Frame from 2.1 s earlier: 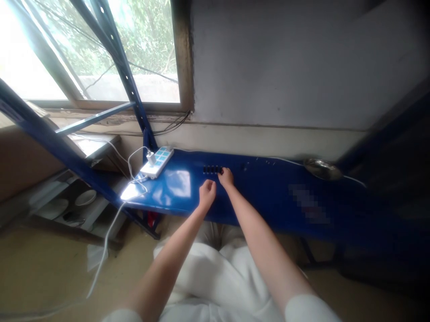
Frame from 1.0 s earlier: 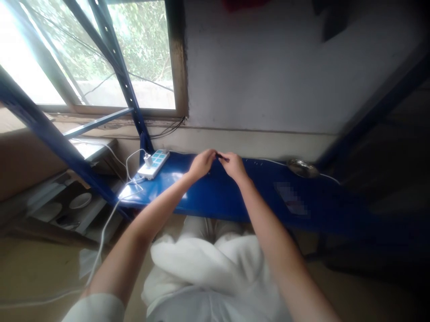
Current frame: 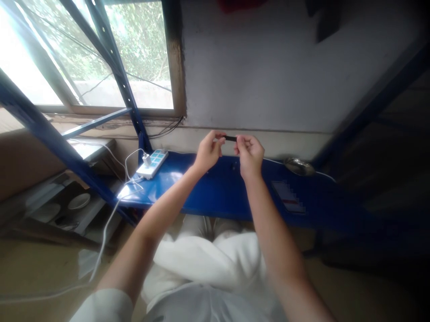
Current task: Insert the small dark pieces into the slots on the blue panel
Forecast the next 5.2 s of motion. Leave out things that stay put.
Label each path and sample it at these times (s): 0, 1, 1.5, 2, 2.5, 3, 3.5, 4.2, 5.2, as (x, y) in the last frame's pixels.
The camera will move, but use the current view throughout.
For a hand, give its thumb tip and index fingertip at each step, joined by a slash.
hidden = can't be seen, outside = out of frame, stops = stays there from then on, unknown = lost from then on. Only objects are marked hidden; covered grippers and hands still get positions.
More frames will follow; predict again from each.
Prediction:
small black stick piece: (230, 139) (219, 152) (217, 155) (231, 155) (241, 156) (235, 168) (231, 166) stops
left hand: (225, 138)/(226, 137) (218, 147)/(215, 156) (215, 149)/(215, 154) (220, 153)/(220, 155) (195, 154)/(197, 158) (187, 175)/(189, 178) (187, 180)/(190, 184) stops
right hand: (241, 136)/(235, 137) (223, 151)/(223, 151) (216, 158)/(218, 159) (215, 161)/(220, 164) (237, 160)/(242, 163) (235, 172)/(236, 173) (232, 172)/(232, 172) (232, 172)/(232, 172) (235, 175)/(236, 173)

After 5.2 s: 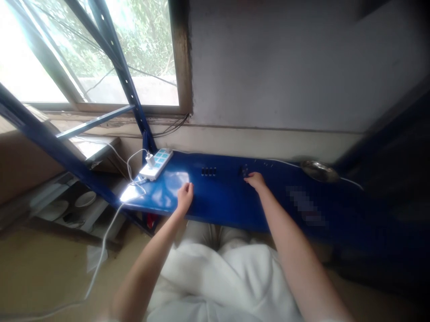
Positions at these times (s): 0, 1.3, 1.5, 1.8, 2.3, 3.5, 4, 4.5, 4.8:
small black stick piece: (215, 172) (214, 170) (215, 170) (215, 169) (227, 163) (221, 161) (224, 169) stops
left hand: (191, 185)/(194, 189) (214, 169)/(216, 166) (214, 170)/(216, 168) (214, 170)/(216, 169) (225, 160)/(226, 160) (217, 162)/(214, 158) (222, 167)/(220, 165) stops
right hand: (244, 179)/(246, 177) (238, 179)/(239, 178) (239, 179)/(239, 178) (240, 179)/(239, 178) (241, 176)/(241, 176) (256, 156)/(249, 165) (227, 167)/(228, 173) (222, 174)/(223, 174) (221, 172)/(222, 172)

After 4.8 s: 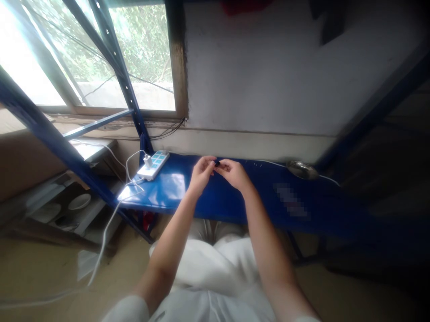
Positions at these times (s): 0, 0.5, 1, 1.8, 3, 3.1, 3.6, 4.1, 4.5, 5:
small black stick piece: (218, 163) (232, 158) (233, 172) stops
small black stick piece: hidden (205, 171) (205, 171) (205, 171) hidden hidden (206, 168) (206, 167) (215, 163) (220, 165)
left hand: (215, 162)/(216, 160) (203, 177)/(203, 176) (200, 183)/(201, 184) (200, 183)/(201, 186) (205, 170)/(207, 167) (206, 167)/(208, 164) (206, 169)/(207, 167) (206, 169)/(207, 169) (213, 162)/(213, 162) (216, 164)/(216, 163)
right hand: (214, 168)/(216, 168) (230, 162)/(232, 163) (233, 176)/(234, 177) (231, 177)/(232, 178) (236, 180)/(239, 180) (236, 179)/(237, 179) (229, 175)/(229, 175) (228, 176)/(227, 176) (229, 172)/(228, 175) (227, 161)/(224, 171)

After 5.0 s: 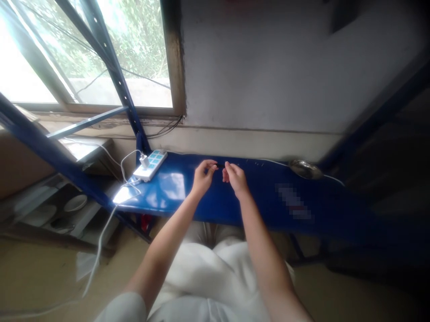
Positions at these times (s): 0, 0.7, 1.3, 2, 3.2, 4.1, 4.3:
small black stick piece: (219, 166) (214, 167) (213, 167) (215, 165) (232, 177) stops
left hand: (216, 166)/(216, 164) (209, 163)/(208, 172) (207, 159)/(207, 175) (216, 162)/(215, 165) (232, 179)/(230, 179) stops
right hand: (227, 162)/(224, 173) (221, 163)/(221, 175) (221, 164)/(221, 174) (221, 169)/(221, 168) (239, 181)/(239, 181) stops

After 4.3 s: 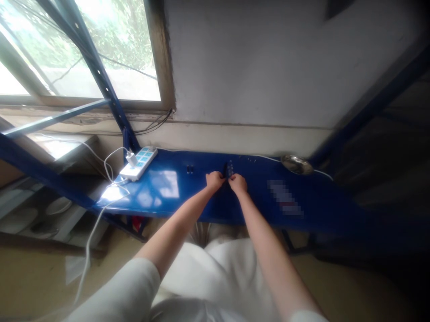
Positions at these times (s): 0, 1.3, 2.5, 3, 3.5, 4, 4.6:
small black stick piece: (192, 169) (192, 168) (208, 165) (208, 164) (208, 163) (206, 162) (205, 157)
left hand: (225, 179)/(222, 178) (191, 167)/(193, 167) (202, 162)/(203, 163) (203, 158)/(201, 169) (204, 158)/(198, 167) (201, 155)/(202, 168) (206, 161)/(207, 159)
right hand: (230, 180)/(230, 179) (210, 178)/(209, 179) (215, 159)/(214, 172) (215, 159)/(216, 172) (213, 162)/(215, 172) (214, 167)/(212, 165) (214, 169)/(211, 164)

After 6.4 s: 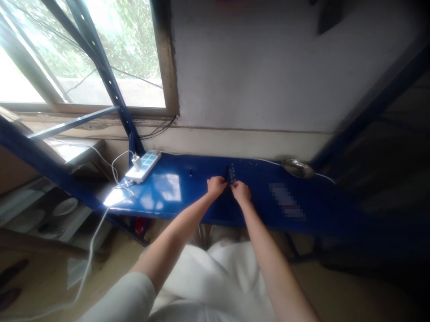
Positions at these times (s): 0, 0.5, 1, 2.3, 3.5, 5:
small black stick piece: (191, 173) (191, 173) (191, 173) (209, 165) (202, 172) (202, 163)
left hand: (226, 183)/(225, 182) (226, 185)/(224, 184) (211, 172)/(209, 168) (203, 166)/(203, 163) (196, 167)/(199, 180) (204, 167)/(200, 166)
right hand: (232, 186)/(232, 187) (233, 187)/(233, 187) (234, 189)/(236, 187) (219, 162)/(216, 172) (210, 172)/(211, 175) (223, 172)/(224, 173)

